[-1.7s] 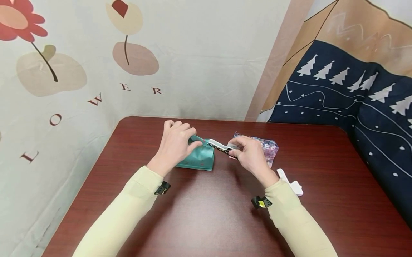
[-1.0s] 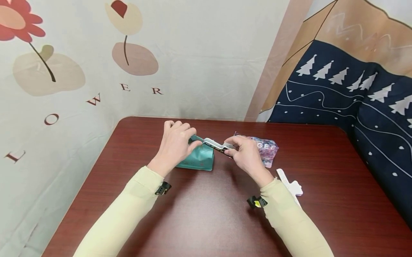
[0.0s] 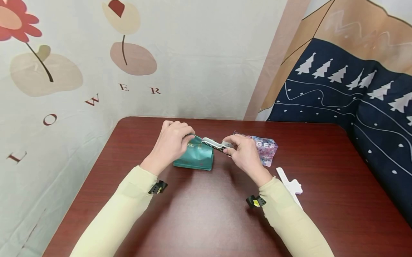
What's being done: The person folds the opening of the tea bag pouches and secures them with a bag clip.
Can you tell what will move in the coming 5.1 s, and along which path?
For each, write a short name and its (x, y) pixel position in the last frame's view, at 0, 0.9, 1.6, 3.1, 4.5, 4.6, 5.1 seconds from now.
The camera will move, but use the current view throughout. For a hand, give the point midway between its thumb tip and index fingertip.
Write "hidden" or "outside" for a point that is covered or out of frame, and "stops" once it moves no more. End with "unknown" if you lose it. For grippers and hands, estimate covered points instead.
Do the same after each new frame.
white bag clip with black lettering: (220, 147) (216, 145) (216, 145) (209, 142) (206, 141) stops
left hand: (188, 136) (188, 137) (183, 133) (184, 133) (178, 132) stops
right hand: (217, 146) (214, 144) (213, 145) (206, 141) (204, 141) (204, 141) (201, 138)

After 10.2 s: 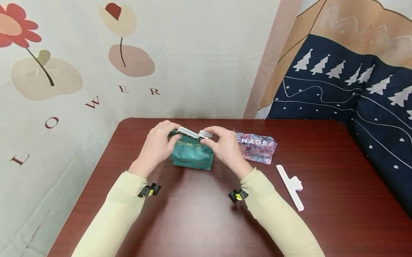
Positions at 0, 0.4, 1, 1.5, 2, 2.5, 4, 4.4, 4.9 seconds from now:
left hand: (175, 133) (177, 133) (180, 132) (193, 132) (209, 136) (220, 139) (248, 144) (252, 140) (254, 141)
right hand: (196, 136) (200, 136) (206, 140) (219, 144) (236, 144) (249, 141) (269, 140) (267, 141) (265, 143)

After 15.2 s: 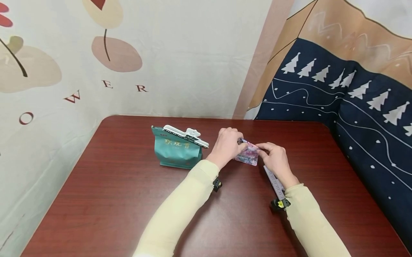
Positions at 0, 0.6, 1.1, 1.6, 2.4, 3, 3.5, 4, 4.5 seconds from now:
right hand: (252, 147) (256, 150) (262, 154) (269, 164) (273, 177) (276, 184) (277, 183) (276, 181) (275, 179)

